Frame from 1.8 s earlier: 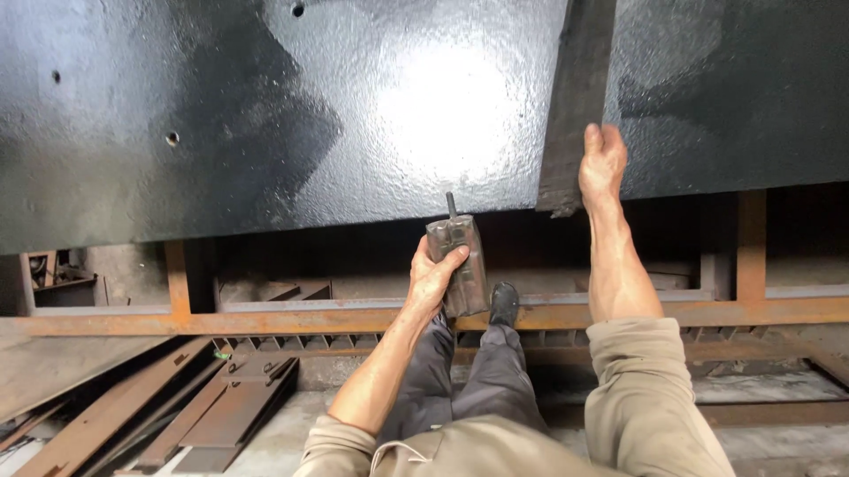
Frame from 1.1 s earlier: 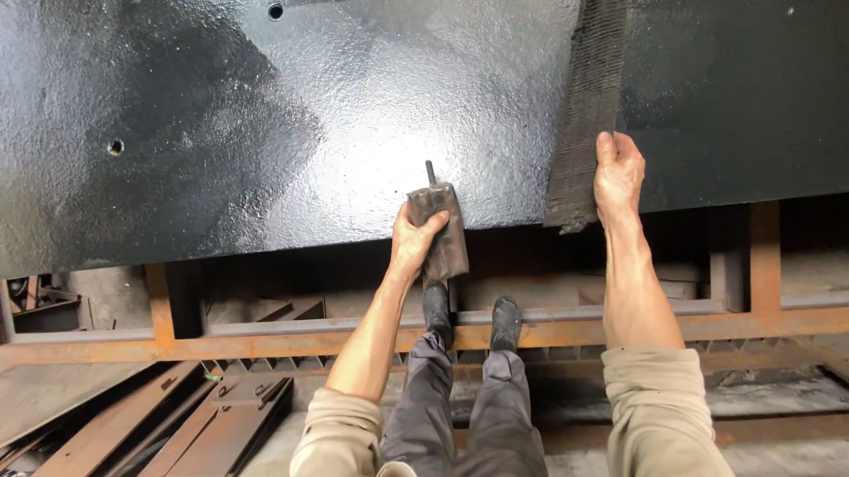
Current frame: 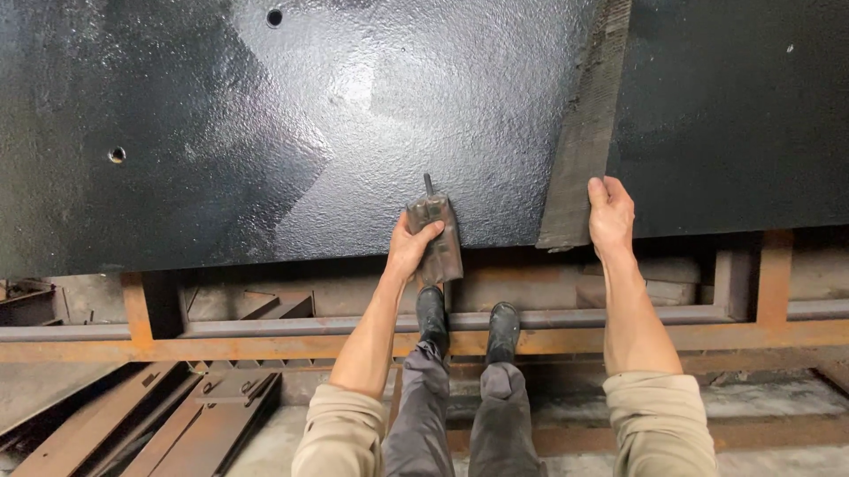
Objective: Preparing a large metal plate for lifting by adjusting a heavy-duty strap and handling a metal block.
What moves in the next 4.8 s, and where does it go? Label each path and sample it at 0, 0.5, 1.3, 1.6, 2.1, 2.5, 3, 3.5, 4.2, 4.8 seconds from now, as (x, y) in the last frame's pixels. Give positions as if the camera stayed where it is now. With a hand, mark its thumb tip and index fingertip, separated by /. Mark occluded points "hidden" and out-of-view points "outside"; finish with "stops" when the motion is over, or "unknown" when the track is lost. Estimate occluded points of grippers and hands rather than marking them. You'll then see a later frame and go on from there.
plastic-wrapped block-shaped remote with antenna: (435, 238) (436, 232) (451, 273) (447, 288) (442, 280) (435, 286) (425, 285) (424, 276) (411, 249) (413, 251)
wide gray woven lifting strap: (586, 126) (563, 145) (510, 121) (512, 111) (536, 108) (535, 143) (542, 138) (549, 124) (557, 113) (558, 97)
left hand: (440, 223)/(431, 208) (439, 218)/(431, 201) (446, 246)/(447, 243) (443, 256)/(445, 255) (436, 246)/(438, 244) (427, 252)/(428, 249) (415, 254)/(416, 253) (416, 244)/(417, 243) (404, 216)/(406, 217) (406, 215)/(407, 216)
right hand: (593, 180)/(590, 178) (574, 200)/(572, 198) (536, 210)/(538, 210) (536, 207)/(539, 207) (543, 197)/(550, 197) (545, 196)/(551, 196) (552, 184)/(554, 182) (557, 182)/(555, 182) (569, 170)/(569, 172) (569, 165)/(570, 165)

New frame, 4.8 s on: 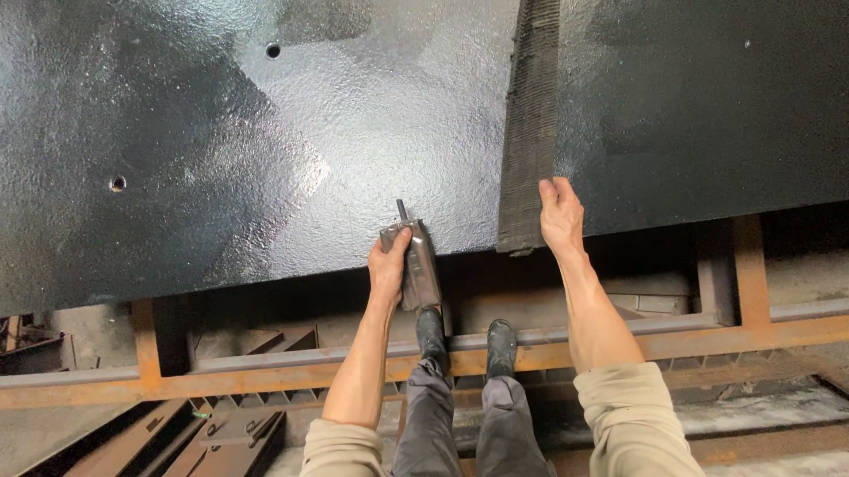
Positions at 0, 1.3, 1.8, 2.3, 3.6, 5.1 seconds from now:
plastic-wrapped block-shaped remote with antenna: (414, 264) (309, 251) (308, 248) (288, 245) (325, 242) (486, 288)
wide gray woven lifting strap: (531, 127) (536, 111) (537, 124) (543, 154) (512, 180) (500, 204)
left hand: (406, 231)/(407, 233) (289, 222)/(297, 223) (294, 229)/(299, 222) (281, 230)/(281, 219) (317, 229)/(314, 222) (495, 286)/(476, 252)
right hand: (545, 182)/(548, 184) (556, 184)/(563, 177) (551, 188)/(556, 178) (554, 177)/(563, 166) (523, 199)/(524, 206) (513, 229)/(521, 226)

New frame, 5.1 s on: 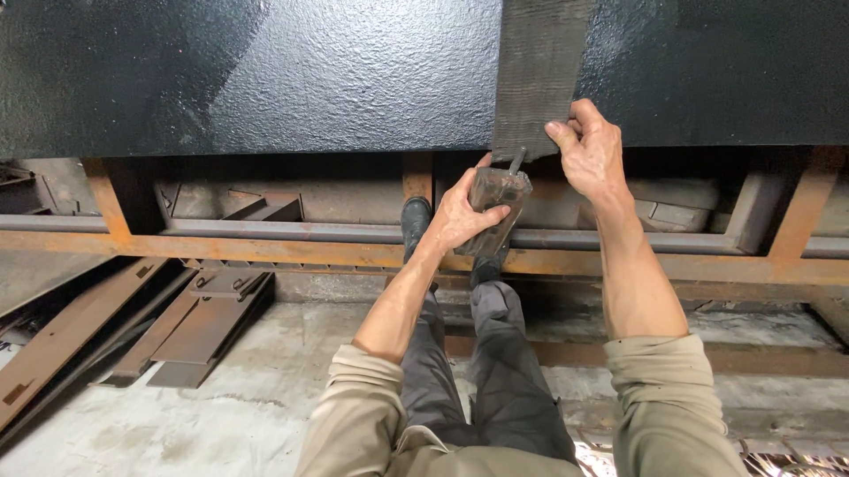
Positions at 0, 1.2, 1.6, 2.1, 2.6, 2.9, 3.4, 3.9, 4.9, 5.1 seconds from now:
plastic-wrapped block-shaped remote with antenna: (494, 209) (493, 204) (436, 203) (402, 208) (361, 160) (359, 156) (338, 153) (317, 161) (311, 145) (321, 143)
wide gray woven lifting strap: (539, 80) (549, 75) (549, 64) (557, 52) (559, 33) (567, 2) outside outside outside outside
left hand: (507, 209)/(487, 153) (505, 211)/(491, 152) (437, 174)/(437, 163) (393, 174)/(393, 164) (349, 124)/(348, 118) (346, 116)/(349, 112) (315, 104)/(326, 104) (292, 105)/(309, 105) (271, 81)/(297, 78) (273, 78)/(302, 74)
right hand: (549, 124)/(562, 120) (559, 126)/(568, 120) (558, 120)/(566, 113) (558, 116)/(575, 107) (556, 108)/(576, 95) (558, 104)/(579, 92) (583, 78)/(603, 65) (616, 67)/(636, 49) (649, 28)/outside (657, 38)/outside

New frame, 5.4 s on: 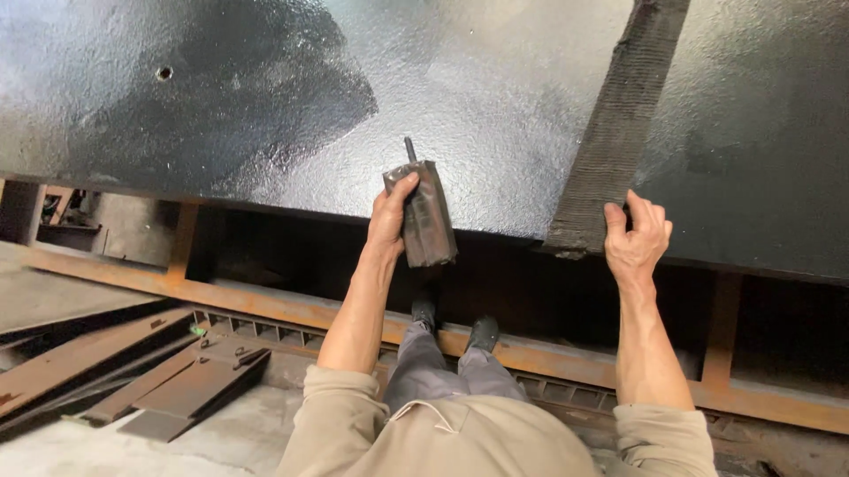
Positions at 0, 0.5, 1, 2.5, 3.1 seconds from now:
plastic-wrapped block-shaped remote with antenna: (423, 213) (427, 195) (433, 177) (426, 171) (414, 204)
wide gray woven lifting strap: (618, 129) (631, 135) (636, 134) (645, 101) (654, 77)
left hand: (412, 178)/(419, 179) (412, 158)/(423, 157) (418, 158)/(420, 146) (419, 175)/(403, 130) (406, 211)/(395, 168)
right hand: (603, 207)/(621, 196) (625, 198)/(643, 188) (643, 182)/(658, 169) (652, 154)/(662, 144) (664, 114)/(680, 98)

